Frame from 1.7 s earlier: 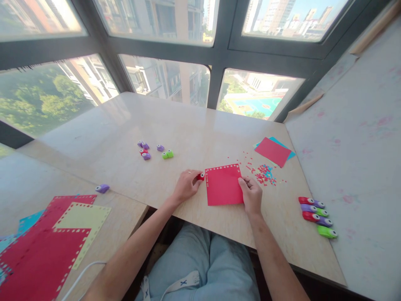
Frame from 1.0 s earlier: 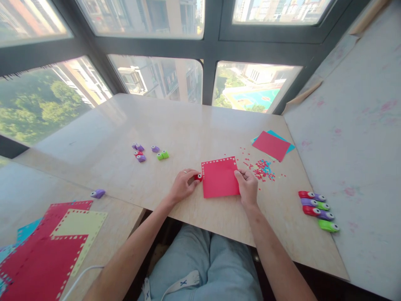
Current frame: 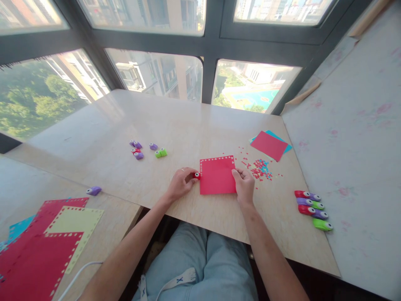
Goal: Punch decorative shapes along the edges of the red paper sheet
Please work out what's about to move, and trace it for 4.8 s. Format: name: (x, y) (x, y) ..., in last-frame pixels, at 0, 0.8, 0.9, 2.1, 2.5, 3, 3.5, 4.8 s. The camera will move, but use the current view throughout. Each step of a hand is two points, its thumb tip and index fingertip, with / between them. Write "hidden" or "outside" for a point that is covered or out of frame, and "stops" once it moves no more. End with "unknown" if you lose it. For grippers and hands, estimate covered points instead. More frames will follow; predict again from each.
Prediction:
left hand: (196, 179)/(198, 175) (197, 178)/(198, 172) (195, 175)/(194, 171) (193, 176)/(193, 177) (192, 175)/(193, 177) (193, 176)/(194, 176) (192, 169)/(188, 178) (201, 175)/(190, 178)
right hand: (234, 170)/(233, 170) (229, 172)/(228, 169) (227, 172)/(226, 169) (226, 171)/(223, 172) stops

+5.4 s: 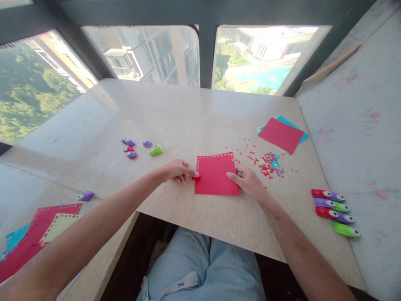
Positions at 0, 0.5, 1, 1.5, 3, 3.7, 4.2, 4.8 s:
red paper sheet with punched edges: (217, 174) (216, 174) (216, 174) (217, 174) (229, 168) (232, 164) (213, 186) (264, 182)
red craft punch: (195, 176) (196, 176) (196, 176) (196, 176) (195, 170) (188, 167) (182, 164) (184, 165)
left hand: (201, 176)/(190, 176) (200, 175)/(189, 172) (201, 174)/(188, 172) (201, 174)/(186, 173) (194, 162)/(187, 167) (191, 169)/(188, 169) (187, 166)/(184, 167) (188, 166)/(186, 168)
right hand: (227, 173)/(225, 171) (227, 173)/(224, 171) (227, 173)/(223, 170) (228, 173)/(224, 170) (240, 169)/(235, 165) (243, 167)/(240, 164) (224, 182)/(220, 173) (282, 186)/(285, 177)

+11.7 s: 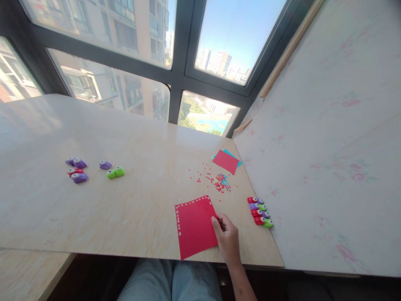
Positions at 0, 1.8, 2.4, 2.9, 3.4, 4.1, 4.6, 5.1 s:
red paper sheet with punched edges: (196, 226) (198, 227) (199, 226) (200, 220) (195, 215) (190, 212) stops
right hand: (214, 218)/(211, 220) (215, 220)/(214, 219) (214, 220)/(213, 220) (214, 215)/(214, 217) (208, 209)/(210, 209) (203, 207)/(210, 201) (201, 208)/(207, 203) (202, 209)/(206, 204)

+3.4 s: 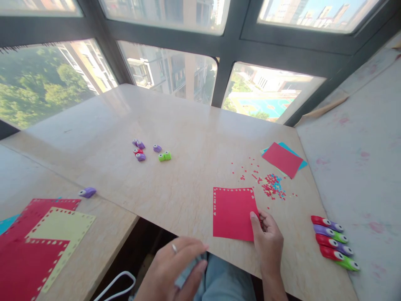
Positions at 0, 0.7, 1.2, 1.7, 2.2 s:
red paper sheet with punched edges: (235, 213) (229, 209) stops
green craft punch: (162, 157) (162, 157) (162, 157) (162, 161) (168, 166)
right hand: (252, 213)/(254, 212) (246, 210)/(254, 203) (245, 211)/(250, 205) (245, 212)/(249, 205) (246, 209)/(250, 201)

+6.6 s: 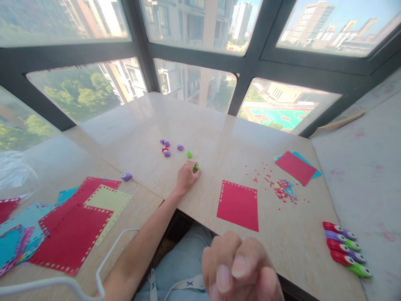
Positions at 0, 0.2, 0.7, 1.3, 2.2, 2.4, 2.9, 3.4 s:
left hand: (199, 169)/(198, 165) (197, 169)/(197, 164) (192, 169)/(192, 159) (225, 195)/(227, 190) stops
right hand: (232, 266)/(203, 266) (270, 227)/(260, 237) (278, 232)/(273, 234) (263, 214)/(264, 206) (281, 219)/(273, 211) (277, 217)/(268, 209) (285, 218)/(275, 211) (275, 212)/(264, 207)

